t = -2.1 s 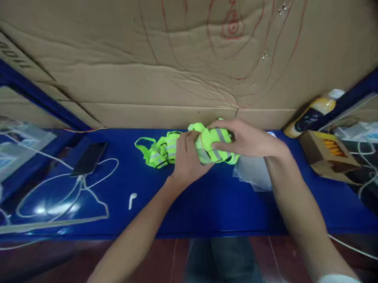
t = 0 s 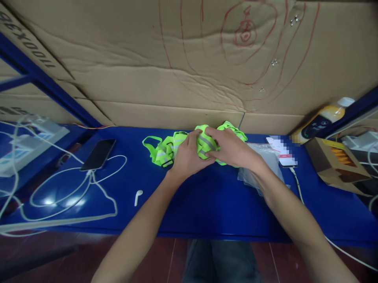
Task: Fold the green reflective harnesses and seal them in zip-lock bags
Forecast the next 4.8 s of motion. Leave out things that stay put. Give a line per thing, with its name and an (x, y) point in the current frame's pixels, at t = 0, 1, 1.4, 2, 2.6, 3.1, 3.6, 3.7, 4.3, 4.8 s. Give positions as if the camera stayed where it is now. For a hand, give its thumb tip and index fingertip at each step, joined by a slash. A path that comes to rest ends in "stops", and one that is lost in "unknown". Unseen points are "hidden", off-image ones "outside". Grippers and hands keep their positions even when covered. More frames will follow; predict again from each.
green reflective harness: (206, 145) (206, 153) (211, 154) (204, 169) (201, 163) (201, 156) (199, 155) (196, 153) (202, 153) (206, 148)
clear zip-lock bag: (202, 155) (203, 159) (208, 163) (204, 173) (201, 169) (202, 159) (199, 155) (194, 148) (201, 149) (205, 145)
left hand: (212, 155)/(203, 131) (221, 159)/(209, 136) (222, 161)/(211, 136) (223, 164)/(215, 141) (208, 152)/(205, 134) (211, 152)/(202, 132) (210, 149)/(197, 128) (210, 143)/(185, 121) (196, 131)/(190, 123) (211, 144)/(201, 129)
right hand: (210, 153)/(208, 143) (214, 148)/(210, 153) (210, 144)/(215, 145) (212, 152)/(205, 155) (196, 152)/(199, 158) (195, 157)/(193, 149) (189, 166)/(190, 156) (195, 154)/(193, 130) (203, 151)/(210, 145) (216, 138)/(225, 138)

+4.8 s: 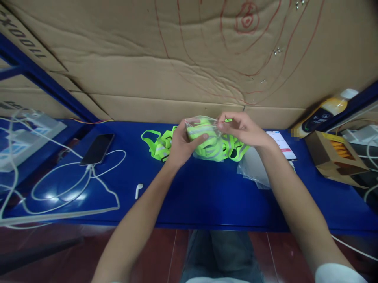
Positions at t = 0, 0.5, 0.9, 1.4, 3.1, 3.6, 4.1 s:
green reflective harness: (205, 141) (204, 148) (205, 147) (206, 147) (157, 146) (153, 145) (153, 145)
clear zip-lock bag: (204, 138) (204, 145) (205, 145) (207, 145) (156, 143) (151, 145) (151, 145)
clear zip-lock bag: (254, 167) (254, 167) (254, 167) (254, 167) (254, 167) (262, 159) (268, 122)
left hand: (210, 138)/(200, 123) (199, 127)/(196, 128) (198, 126)/(193, 133) (198, 126)/(195, 132) (156, 131)/(147, 130) (156, 118)/(152, 113) (232, 161)/(223, 118)
right hand: (215, 131)/(224, 131) (212, 130)/(219, 121) (211, 132)/(219, 130) (209, 132)/(216, 131) (246, 129)/(250, 129) (264, 141)/(271, 140) (287, 128)/(286, 126)

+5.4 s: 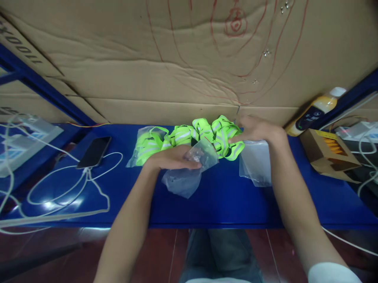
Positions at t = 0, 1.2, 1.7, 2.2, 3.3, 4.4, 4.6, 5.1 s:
clear zip-lock bag: (188, 171) (180, 161) stops
green reflective harness: (227, 138) (255, 81) (209, 122) (214, 116) (222, 125) (223, 133) (220, 128) (227, 108)
left hand: (203, 165)/(203, 158) (238, 130)/(232, 118) (188, 84)/(190, 81) (181, 74)/(190, 68) (209, 91)/(198, 91) (222, 118)/(204, 118) (198, 69)/(191, 89) (209, 104)/(204, 97)
right hand: (229, 142)/(229, 130) (295, 59)/(300, 25) (245, 113)/(245, 119) (225, 99)/(230, 99) (249, 77)/(249, 78) (240, 96)/(235, 81) (246, 91)/(242, 72) (271, 83)/(271, 50)

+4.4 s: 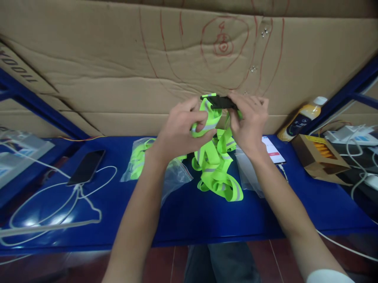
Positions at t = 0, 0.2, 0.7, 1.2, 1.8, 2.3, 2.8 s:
green reflective harness: (216, 145) (214, 142) (219, 125) (237, 116) (217, 141) (223, 145) (224, 145)
left hand: (215, 130)/(198, 131) (190, 88)/(184, 105) (202, 117)/(197, 111) (211, 104)/(206, 118) (210, 119)/(204, 108) (221, 127)/(227, 111) (222, 127)/(225, 115)
right hand: (231, 108)/(226, 96) (237, 104)/(231, 87) (258, 98)/(255, 71) (273, 86)/(275, 62) (217, 126)/(216, 100) (231, 103)/(224, 100) (230, 101)/(223, 102)

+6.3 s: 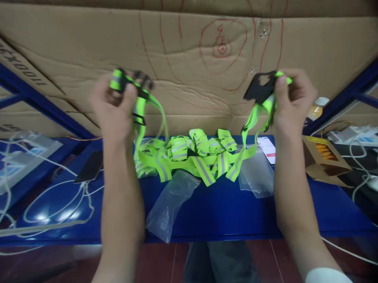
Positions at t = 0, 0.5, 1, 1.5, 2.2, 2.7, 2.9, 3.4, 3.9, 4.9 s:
green reflective harness: (200, 164) (211, 149) (209, 150) (207, 150) (200, 147) (206, 144) (204, 144) (203, 141) (203, 136) (205, 120)
left hand: (134, 88)/(129, 81) (204, 117)/(204, 109) (210, 116)/(207, 110) (211, 115)/(208, 106) (205, 120)/(202, 109) (210, 124)/(205, 118) (200, 112)/(203, 113) (202, 130)/(202, 115) (203, 117)/(200, 110) (205, 120)/(209, 111)
right hand: (298, 56)/(277, 75) (239, 93)/(229, 102) (230, 96)/(223, 104) (218, 111)/(217, 108) (210, 132)/(199, 107) (219, 118)/(216, 109) (219, 117)/(211, 110) (210, 125)/(207, 107) (217, 123)/(205, 113) (225, 117)/(210, 100)

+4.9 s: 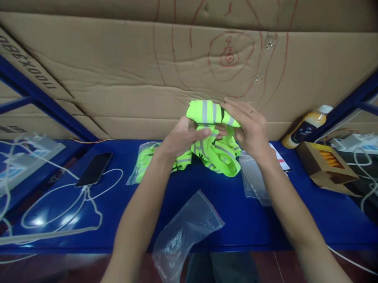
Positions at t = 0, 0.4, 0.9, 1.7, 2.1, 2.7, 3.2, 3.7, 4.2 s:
green reflective harness: (213, 126) (209, 126) (210, 132) (213, 125) (207, 125) (215, 127) (212, 128) (221, 119) (224, 117)
left hand: (216, 126)/(217, 116) (211, 118)/(207, 112) (213, 133)/(210, 115) (217, 125)/(211, 116) (205, 122)/(205, 115) (212, 139)/(211, 108) (212, 140)/(214, 112) (213, 122)/(216, 116) (215, 124)/(215, 122)
right hand: (232, 123)/(219, 106) (220, 133)/(211, 105) (226, 129)/(217, 117) (223, 125)/(218, 114) (220, 136)/(210, 120) (231, 128)/(222, 110) (215, 144)/(219, 126) (225, 133)/(226, 126) (234, 117)/(233, 111)

